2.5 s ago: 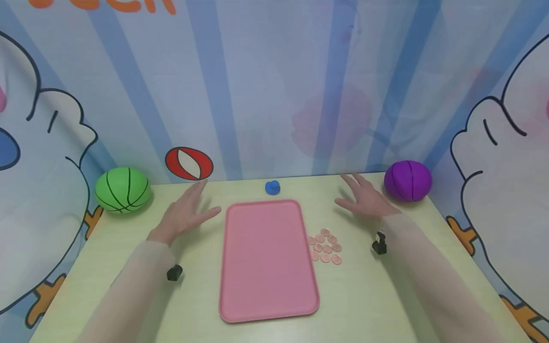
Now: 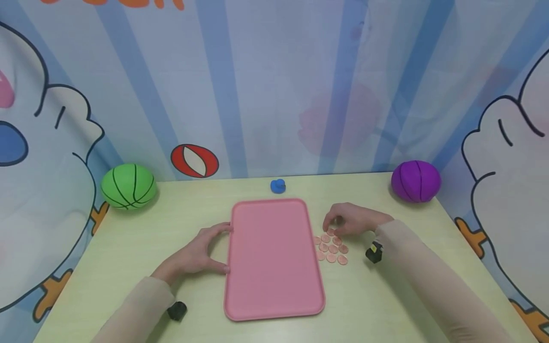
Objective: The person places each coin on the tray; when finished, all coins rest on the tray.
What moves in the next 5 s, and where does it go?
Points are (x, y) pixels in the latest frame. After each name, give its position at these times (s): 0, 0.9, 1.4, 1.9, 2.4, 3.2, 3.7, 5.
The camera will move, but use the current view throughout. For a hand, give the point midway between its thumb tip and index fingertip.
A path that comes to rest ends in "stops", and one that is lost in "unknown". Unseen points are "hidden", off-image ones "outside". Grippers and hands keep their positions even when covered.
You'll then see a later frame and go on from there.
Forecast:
copper coin: (330, 232) (331, 230) (331, 230) (329, 228) (329, 227) (325, 222) (302, 216) (259, 225)
right hand: (325, 227) (327, 227) (327, 225) (326, 225) (324, 224) (319, 219) (298, 213) (258, 221)

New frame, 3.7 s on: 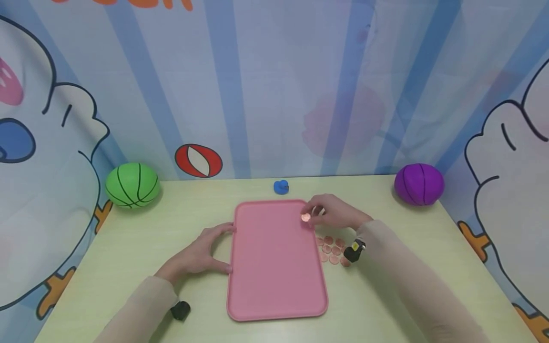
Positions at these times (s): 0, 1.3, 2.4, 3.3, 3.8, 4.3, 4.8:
copper coin: (305, 217) (262, 226) (256, 228) stops
right hand: (301, 214) (261, 222) (257, 224) (283, 219) (311, 217) (323, 229) (323, 235)

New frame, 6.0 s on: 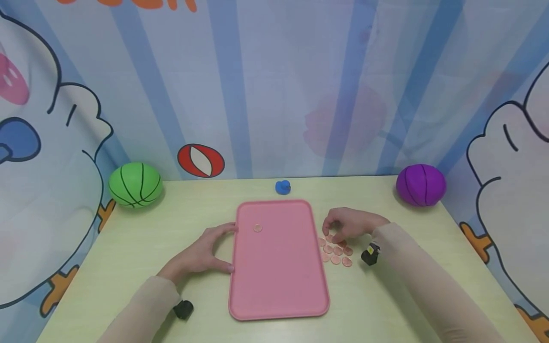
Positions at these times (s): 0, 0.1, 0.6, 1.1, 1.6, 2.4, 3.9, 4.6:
copper coin: (329, 238) (329, 238) (329, 233) (329, 229) (328, 229) (329, 229) (302, 218) (283, 221)
right hand: (326, 234) (326, 234) (325, 229) (326, 226) (323, 225) (323, 226) (297, 215) (280, 218)

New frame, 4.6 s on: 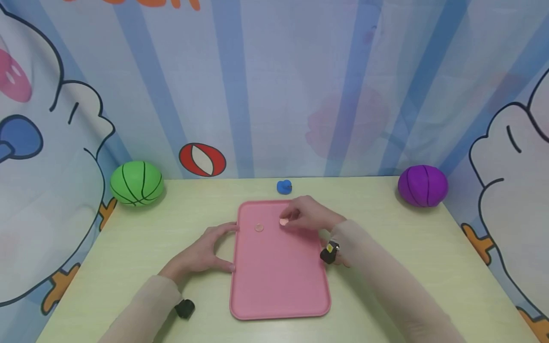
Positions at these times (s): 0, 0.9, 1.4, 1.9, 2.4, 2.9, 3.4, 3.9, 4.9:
right hand: (281, 218) (274, 222) (274, 221) (273, 221) (280, 220) (299, 216) (317, 221) (320, 232) (320, 233)

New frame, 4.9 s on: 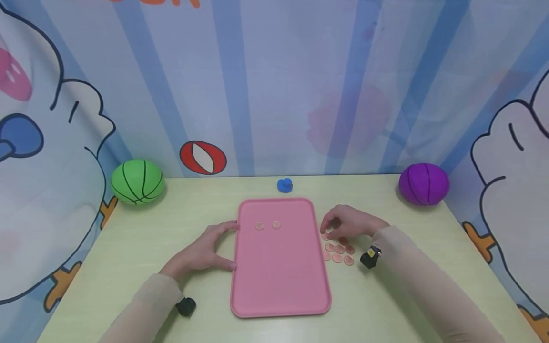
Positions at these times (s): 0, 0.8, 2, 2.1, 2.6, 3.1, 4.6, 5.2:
copper coin: (324, 236) (325, 235) (328, 233) (328, 233) (329, 231) (330, 231) (321, 220) (309, 220)
right hand: (320, 232) (322, 232) (324, 229) (324, 229) (324, 228) (322, 227) (315, 217) (304, 217)

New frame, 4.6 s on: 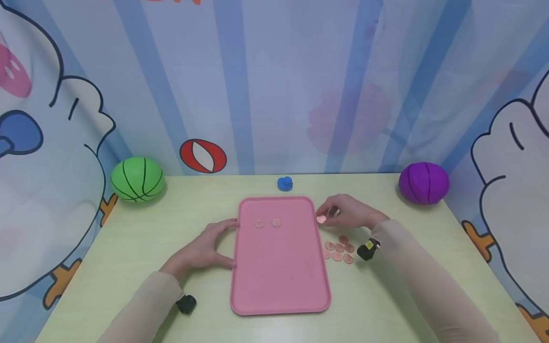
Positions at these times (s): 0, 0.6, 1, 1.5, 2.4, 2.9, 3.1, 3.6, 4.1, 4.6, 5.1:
copper coin: (321, 219) (309, 219) (302, 219) (295, 221) stops
right hand: (315, 216) (304, 216) (298, 216) (292, 218) (290, 219) (289, 219) (289, 218) (293, 216) (315, 220) (337, 231) (339, 234)

